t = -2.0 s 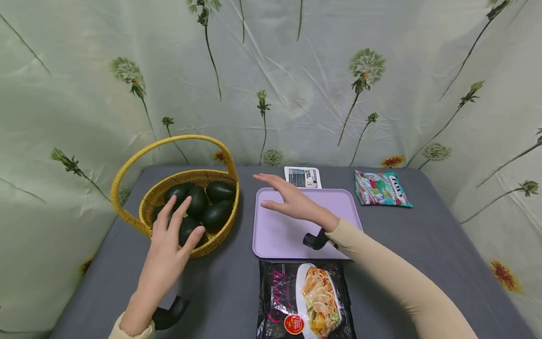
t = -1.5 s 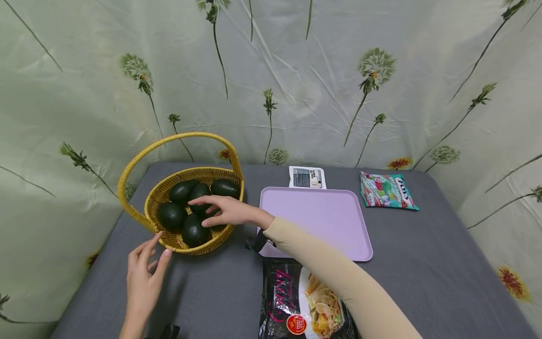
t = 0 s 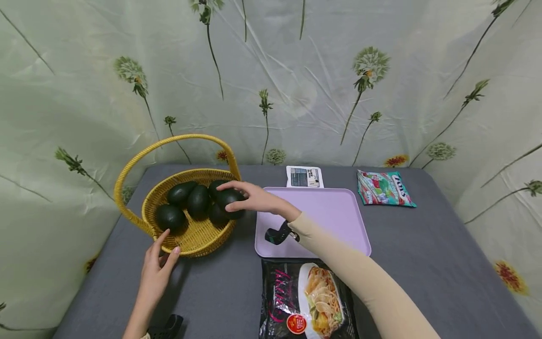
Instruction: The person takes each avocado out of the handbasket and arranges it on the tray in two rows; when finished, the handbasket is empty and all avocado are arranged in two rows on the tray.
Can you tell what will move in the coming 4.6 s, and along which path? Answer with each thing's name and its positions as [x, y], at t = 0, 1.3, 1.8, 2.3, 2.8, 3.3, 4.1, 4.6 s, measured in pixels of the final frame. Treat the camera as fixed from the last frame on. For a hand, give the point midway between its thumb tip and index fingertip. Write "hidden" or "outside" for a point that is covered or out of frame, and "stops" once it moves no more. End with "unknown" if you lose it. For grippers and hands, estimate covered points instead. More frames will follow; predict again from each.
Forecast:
dark green avocado: [231, 202] [273, 202] [273, 201] [273, 200] [280, 204] [294, 200] [276, 202] [275, 201]
right hand: [218, 199] [264, 194] [265, 193] [268, 190] [254, 185] [281, 187] [267, 202] [268, 199]

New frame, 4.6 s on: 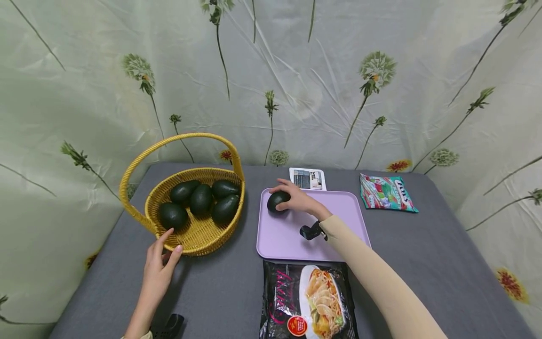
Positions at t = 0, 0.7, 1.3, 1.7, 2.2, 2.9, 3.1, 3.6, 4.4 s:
dark green avocado: [225, 210] [225, 210] [225, 210] [225, 210] [213, 220] [210, 222] [221, 204] [298, 190] [310, 205]
right hand: [271, 200] [269, 198] [265, 185] [231, 198] [204, 212] [195, 221] [210, 200] [292, 183] [303, 198]

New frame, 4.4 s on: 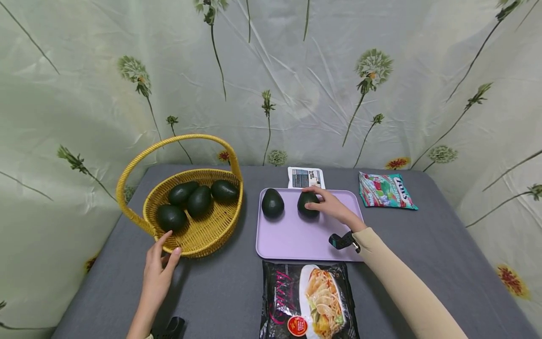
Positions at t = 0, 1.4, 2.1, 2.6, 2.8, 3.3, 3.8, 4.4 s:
dark green avocado: [225, 191] [225, 191] [219, 193] [216, 193] [224, 193] [272, 189] [317, 191] [346, 197]
right hand: [302, 198] [214, 188] [206, 194] [205, 193] [213, 192] [265, 184] [315, 180] [345, 187]

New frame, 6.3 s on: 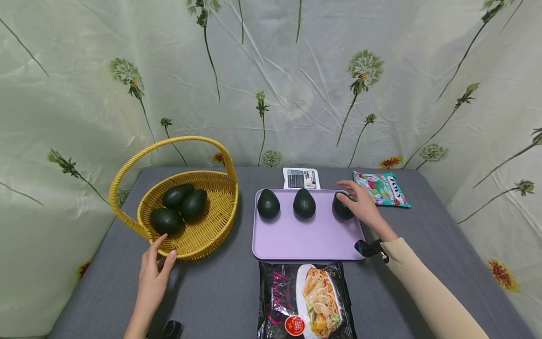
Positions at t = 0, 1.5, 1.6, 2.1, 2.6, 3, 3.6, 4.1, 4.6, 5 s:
dark green avocado: [194, 204] [192, 207] [193, 208] [211, 200] [267, 210] [273, 235] [271, 239] [263, 239] stops
right hand: [336, 190] [180, 204] [180, 206] [199, 195] [259, 205] [266, 230] [264, 233] [266, 223] [233, 210] [185, 209]

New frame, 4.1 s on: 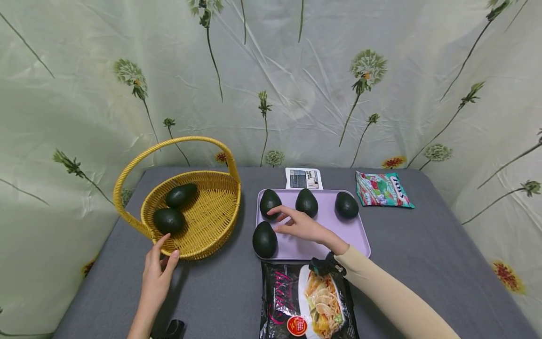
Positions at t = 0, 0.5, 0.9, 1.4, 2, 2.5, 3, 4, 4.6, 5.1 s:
dark green avocado: [169, 220] [169, 220] [169, 220] [169, 221] [173, 223] [177, 228] [209, 210] [311, 233] [311, 241] [309, 241]
right hand: [268, 223] [235, 210] [187, 209] [164, 221] [161, 225] [167, 231] [200, 207] [309, 231] [308, 237] [309, 231]

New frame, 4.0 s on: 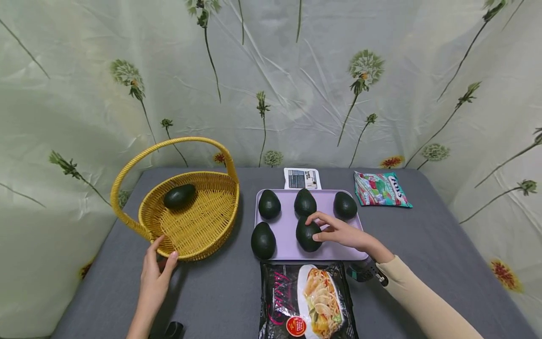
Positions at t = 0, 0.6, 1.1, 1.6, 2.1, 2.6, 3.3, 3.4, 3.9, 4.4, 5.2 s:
dark green avocado: [180, 196] [180, 196] [180, 196] [180, 196] [180, 196] [180, 196] [180, 196] [180, 196] [178, 198] [175, 205] [164, 218]
right hand: [307, 232] [307, 238] [308, 231] [300, 237] [305, 236] [302, 221] [209, 198] [200, 197] [177, 200] [168, 206] [155, 217]

